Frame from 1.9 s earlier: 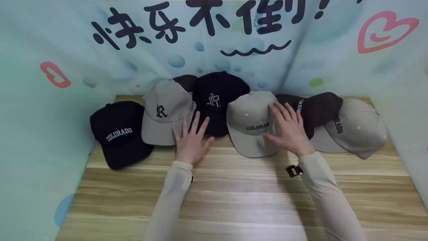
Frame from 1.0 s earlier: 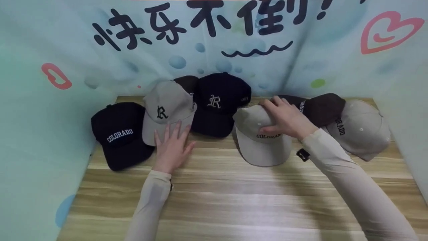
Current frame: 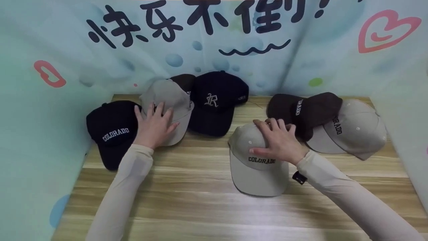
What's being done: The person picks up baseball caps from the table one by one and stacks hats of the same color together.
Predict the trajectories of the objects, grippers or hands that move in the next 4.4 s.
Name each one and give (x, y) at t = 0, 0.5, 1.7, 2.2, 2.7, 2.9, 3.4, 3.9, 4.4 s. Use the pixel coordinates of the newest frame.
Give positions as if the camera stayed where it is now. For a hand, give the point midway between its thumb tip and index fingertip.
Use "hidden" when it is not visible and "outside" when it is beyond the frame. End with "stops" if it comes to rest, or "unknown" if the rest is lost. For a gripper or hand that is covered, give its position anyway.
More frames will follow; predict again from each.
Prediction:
beige cap with R logo: (167, 110) (169, 111) (163, 110) (159, 110) (160, 116) (170, 125) (208, 161) (222, 173) (245, 176)
left hand: (174, 111) (170, 96) (155, 81) (157, 82) (161, 91) (172, 101) (215, 138) (242, 151) (265, 155)
right hand: (251, 131) (264, 130) (303, 138) (304, 135) (321, 123) (322, 122) (299, 160) (276, 174) (279, 167)

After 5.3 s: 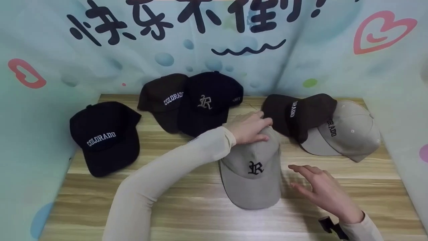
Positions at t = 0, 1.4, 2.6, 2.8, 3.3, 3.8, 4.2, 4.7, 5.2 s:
beige cap with R logo: (251, 165) (265, 165) (269, 161) stops
beige COLORADO cap: (344, 130) (344, 130) (349, 130) (355, 129) (352, 128) (347, 127) (300, 168) (275, 173) (273, 171)
left hand: (270, 129) (276, 141) (244, 190) (247, 186) (248, 186) (248, 186) (252, 182) (248, 191) (251, 195)
right hand: (289, 169) (325, 135) (374, 102) (376, 97) unknown

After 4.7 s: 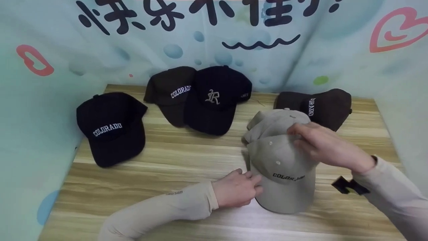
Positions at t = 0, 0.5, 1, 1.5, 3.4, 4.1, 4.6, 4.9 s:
beige COLORADO cap: (283, 171) (281, 170) (280, 167) (279, 167) (295, 165) stops
brown COLORADO cap: (319, 108) (319, 108) (319, 108) (319, 108) (320, 108) (320, 103) (336, 78) (316, 72)
left hand: (253, 188) (256, 192) (257, 192) (256, 192) (262, 186) (264, 186) (271, 183) (270, 184)
right hand: (291, 135) (287, 132) (273, 146) (270, 144) (346, 96) (350, 84) (362, 47) (349, 36)

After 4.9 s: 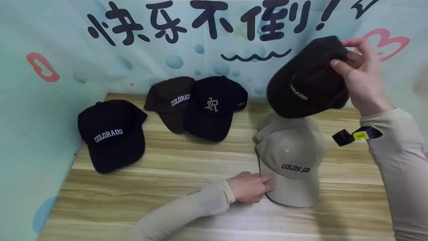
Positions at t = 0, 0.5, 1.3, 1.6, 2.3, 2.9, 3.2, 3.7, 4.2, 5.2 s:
brown COLORADO cap: (308, 79) (256, 121) (233, 157) (232, 153) (232, 149) stops
left hand: (267, 187) (246, 180) (232, 196) (230, 189) (221, 167) (185, 107) (177, 81) (169, 78) (160, 71) (180, 60)
right hand: (334, 50) (263, 90) (233, 118) (237, 133) (238, 172) (238, 172) (238, 172) (238, 171) (237, 170) (238, 165)

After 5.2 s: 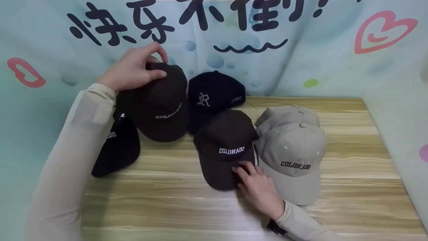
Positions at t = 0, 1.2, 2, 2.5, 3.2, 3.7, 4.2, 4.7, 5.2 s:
brown COLORADO cap: (156, 104) (231, 161) (227, 156) (227, 152) stops
navy cap with R logo: (213, 97) (213, 97) (213, 97) (213, 97) (210, 98) (197, 101) (183, 98) (170, 114) (164, 136)
left hand: (166, 63) (248, 125) (239, 115) (226, 94) (207, 80) (195, 74) (178, 70) (167, 88) (163, 101)
right hand: (235, 171) (234, 187) (226, 191) (244, 171) (270, 155) (271, 158) (271, 155) (266, 160) (257, 168)

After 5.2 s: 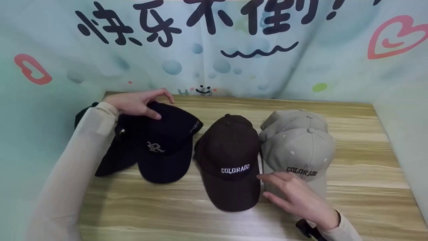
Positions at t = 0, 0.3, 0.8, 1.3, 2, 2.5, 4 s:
navy COLORADO cap: (118, 153) (118, 153) (118, 153) (113, 138) (99, 136) (103, 149) (158, 161)
left hand: (167, 105) (174, 104) (169, 99) (117, 98) (96, 98) (100, 119) (188, 140)
right hand: (260, 181) (257, 185) (256, 186) (267, 170) (301, 126) (293, 132) (279, 152)

